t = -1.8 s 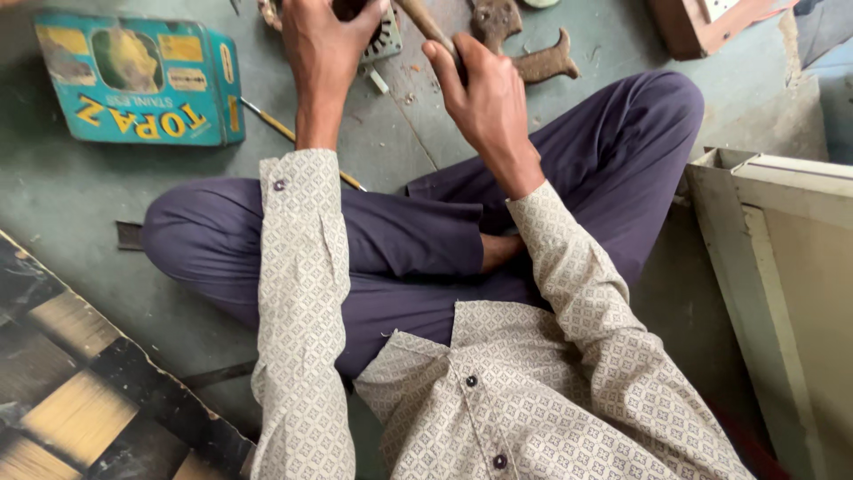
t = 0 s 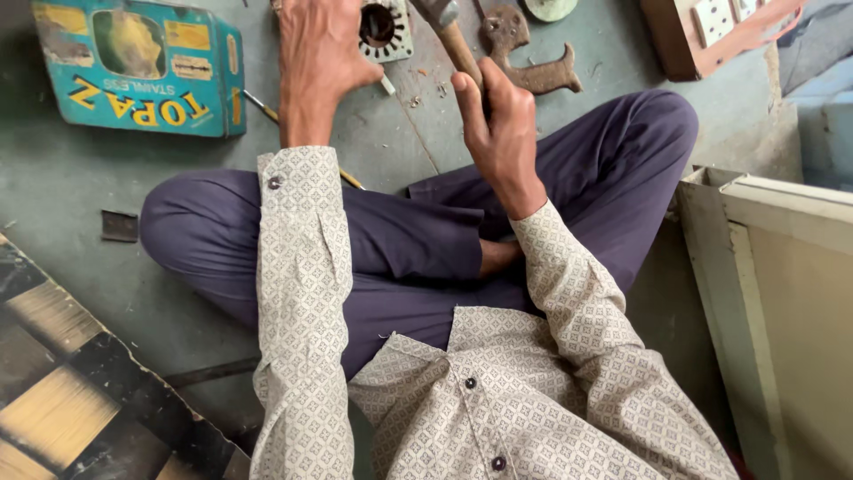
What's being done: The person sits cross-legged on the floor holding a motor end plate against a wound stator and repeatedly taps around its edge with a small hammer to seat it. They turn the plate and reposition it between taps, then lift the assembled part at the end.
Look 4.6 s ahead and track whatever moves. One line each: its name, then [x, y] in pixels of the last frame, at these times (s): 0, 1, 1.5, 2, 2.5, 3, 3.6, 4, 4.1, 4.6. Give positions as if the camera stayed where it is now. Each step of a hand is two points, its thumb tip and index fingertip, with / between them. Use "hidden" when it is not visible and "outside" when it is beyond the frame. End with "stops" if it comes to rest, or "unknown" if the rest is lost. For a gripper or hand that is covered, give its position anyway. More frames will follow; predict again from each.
wooden-handled hammer: [465, 64] [469, 56] [460, 54] [459, 46] [501, 44] [512, 204] [420, 89] [499, 45] [507, 39] [491, 39]
square slotted metal motor plate: [378, 24] [370, 20] [373, 24] [391, 20] outside outside [382, 9] outside outside [403, 16]
left hand: [371, 60]/[361, 1] [361, 52]/[367, 2] [370, 59]/outside [404, 41]/outside outside outside outside outside [421, 5]/outside [421, 53]/outside
right hand: [454, 69]/[473, 89] [467, 64]/[488, 98] [460, 64]/[481, 100] [462, 59]/[469, 97] [498, 74]/[481, 96] [490, 185]/[476, 176] [432, 118]/[447, 132] [497, 72]/[482, 101] [505, 69]/[489, 99] [491, 65]/[479, 99]

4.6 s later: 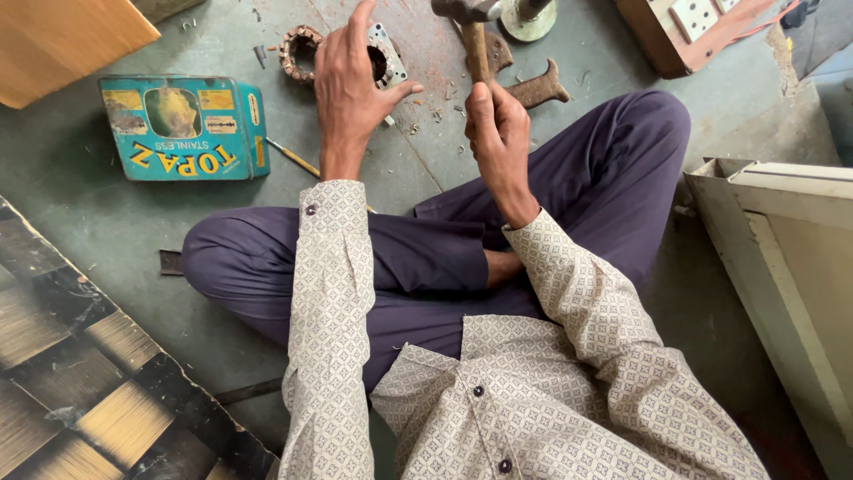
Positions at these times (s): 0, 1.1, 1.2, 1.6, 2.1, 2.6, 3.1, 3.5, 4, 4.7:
wooden-handled hammer: [478, 64] [435, 84] [437, 85] [447, 72] [442, 85] [440, 85] [439, 81] [442, 78] [421, 77] [429, 91]
short metal punch: hidden hidden [358, 30] [362, 41] [345, 44] [347, 40] [365, 38] [370, 41] [366, 49] [368, 51]
left hand: [421, 85]/[370, 5] [380, 48]/[373, 36] [368, 38]/[358, 29] [365, 40]/[349, 33] [353, 52]/[336, 47] [361, 42]/[344, 42] [373, 41]/[363, 35] [378, 46]/[365, 33] [376, 51]/[365, 34] [372, 54]/[361, 37]
right hand: [480, 87]/[475, 119] [438, 96]/[456, 113] [436, 98]/[459, 117] [450, 85]/[466, 115] [444, 100]/[462, 127] [443, 97]/[462, 128] [445, 95]/[459, 129] [446, 93]/[458, 127] [427, 94]/[446, 111] [422, 100]/[445, 108]

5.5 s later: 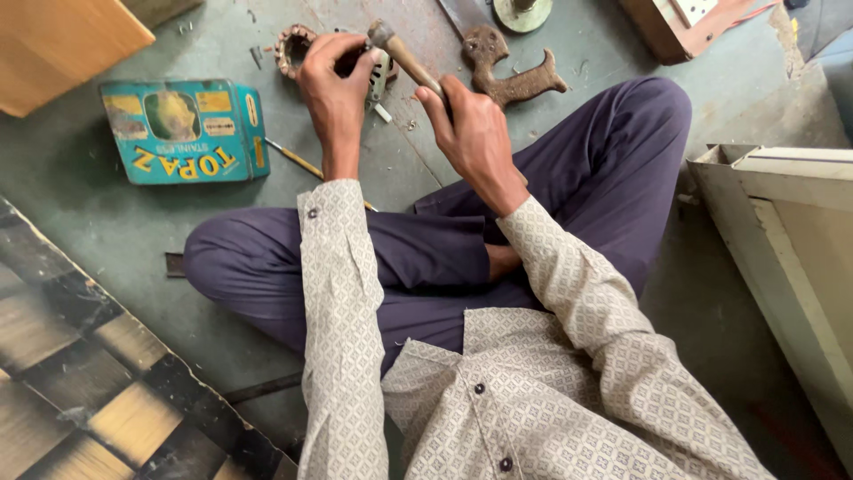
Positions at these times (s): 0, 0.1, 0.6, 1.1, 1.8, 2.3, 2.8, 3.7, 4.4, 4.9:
wooden-handled hammer: [421, 76] [438, 74] [440, 71] [424, 75] [442, 68] [438, 71] [475, 92] [485, 132] [452, 64] [429, 63]
short metal punch: [367, 49] [364, 48] [367, 47] [357, 39] [342, 26] [357, 34] [360, 60] [377, 84] [366, 48] [360, 41]
left hand: [373, 53]/[359, 38] [361, 57]/[355, 26] [374, 54]/[368, 34] [376, 47]/[369, 36] [351, 26]/[340, 18] [367, 37]/[354, 26] [371, 62]/[359, 54] [381, 86]/[373, 73] [373, 50]/[365, 39] [377, 42]/[367, 28]
right hand: [423, 92]/[446, 109] [432, 88]/[453, 102] [442, 87]/[459, 105] [430, 90]/[451, 108] [444, 81]/[461, 112] [442, 85]/[459, 117] [479, 114]/[479, 145] [484, 146]/[486, 178] [455, 86]/[461, 120] [433, 82]/[450, 102]

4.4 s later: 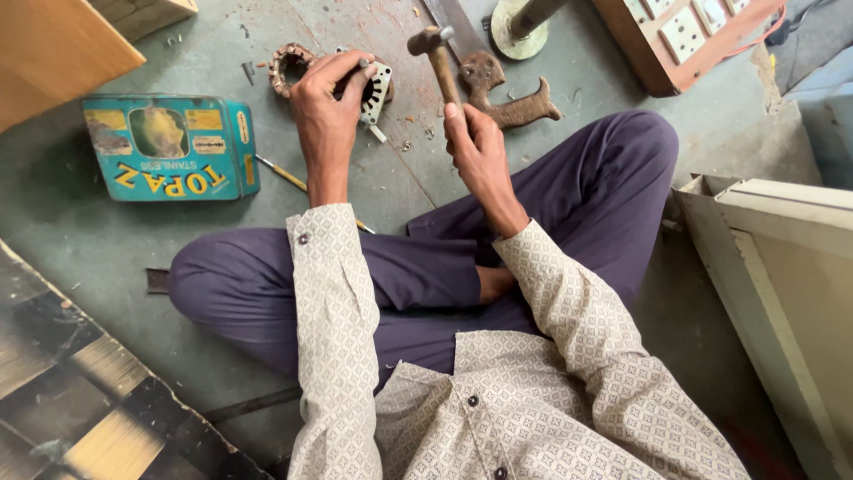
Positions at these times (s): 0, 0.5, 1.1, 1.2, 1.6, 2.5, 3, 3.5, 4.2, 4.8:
wooden-handled hammer: [446, 84] [425, 86] [431, 78] [430, 77] [411, 89] [422, 72] [430, 71] [423, 73] [409, 86] [422, 83]
short metal punch: [361, 65] [356, 58] [354, 57] [355, 57] [352, 60] [341, 48] [343, 51] [350, 52] [349, 58] [352, 52]
left hand: [368, 68]/[360, 57] [372, 60]/[363, 46] [369, 57]/[359, 46] [368, 58]/[359, 45] [368, 58]/[355, 43] [357, 52]/[348, 41] [358, 53]/[350, 43] [363, 53]/[354, 42] [361, 56]/[347, 42] [364, 49]/[348, 37]
right hand: [450, 107]/[454, 139] [429, 105]/[444, 123] [432, 93]/[448, 113] [433, 93]/[449, 113] [417, 104]/[437, 116] [423, 85]/[444, 105] [432, 82]/[449, 106] [427, 85]/[443, 110] [412, 105]/[436, 122] [419, 98]/[447, 119]

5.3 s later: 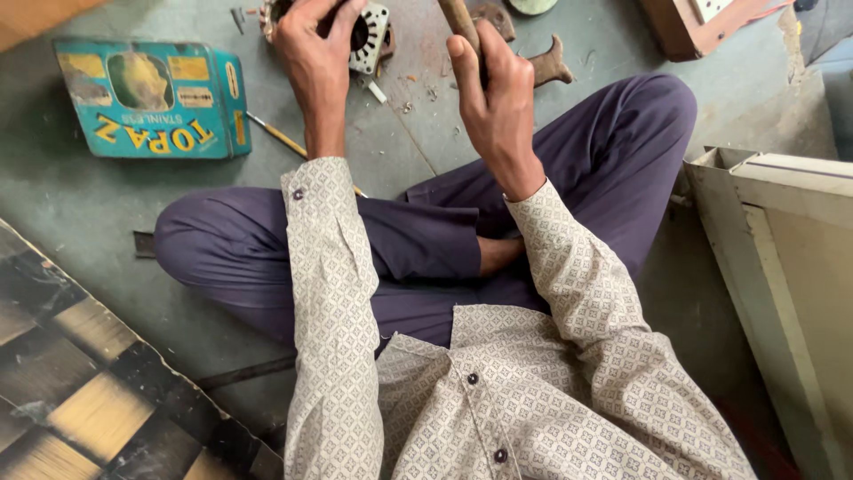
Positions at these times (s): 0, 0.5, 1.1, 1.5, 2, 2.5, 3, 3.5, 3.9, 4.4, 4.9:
wooden-handled hammer: [462, 27] [425, 40] [425, 31] [451, 19] [449, 20] [447, 21] [430, 27] [422, 49] [429, 50] [472, 10] [463, 7]
short metal punch: hidden hidden hidden [319, 1] [340, 8] [351, 11] [356, 16] [349, 20] [334, 9] outside [307, 4]
left hand: [357, 1]/outside [360, 30]/[311, 20] [379, 60]/[319, 11] [335, 7]/outside [358, 8]/outside [369, 10]/[359, 0] [375, 19]/[363, 3] [369, 20]/[354, 6] [366, 20]/[354, 6] [353, 7]/outside [369, 60]/[314, 5]
right hand: [456, 43]/[472, 62] [407, 36]/[397, 7] [412, 36]/[391, 25] [442, 27]/[410, 38] [442, 25]/[415, 53] [441, 26]/[419, 55] [439, 43]/[447, 71] [425, 59]/[452, 79] [426, 60]/[456, 81] [479, 20]/[471, 60] [469, 19]/[464, 62]

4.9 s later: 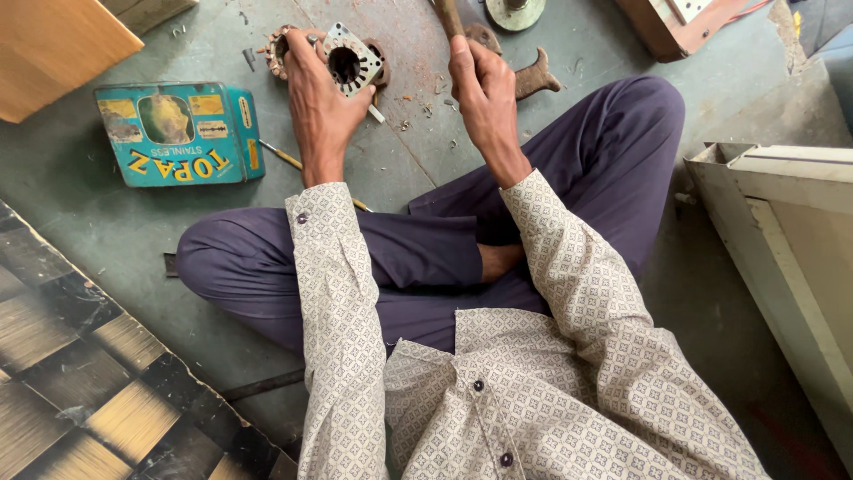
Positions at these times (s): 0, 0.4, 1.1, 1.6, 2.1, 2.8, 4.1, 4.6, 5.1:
wooden-handled hammer: [453, 29] [453, 29] [438, 36] [426, 41] [423, 45] [418, 75] [420, 71] [419, 73] [432, 78]
short metal punch: [312, 40] [313, 40] [316, 47] [344, 45] [353, 48] hidden hidden hidden hidden
left hand: [372, 85]/[317, 40] [370, 94]/[320, 40] [322, 48]/[324, 44] [358, 51]/[345, 40] [365, 52]/[353, 45] [373, 55]/[360, 49] [387, 98]/[332, 27] [382, 95]/[335, 29] [383, 87]/[334, 26]
right hand: [459, 40]/[459, 80] [458, 40]/[458, 80] [445, 47]/[450, 88] [437, 52]/[448, 93] [433, 56]/[447, 95] [419, 82]/[450, 108] [421, 82]/[448, 107] [421, 81]/[452, 109] [427, 88]/[455, 109]

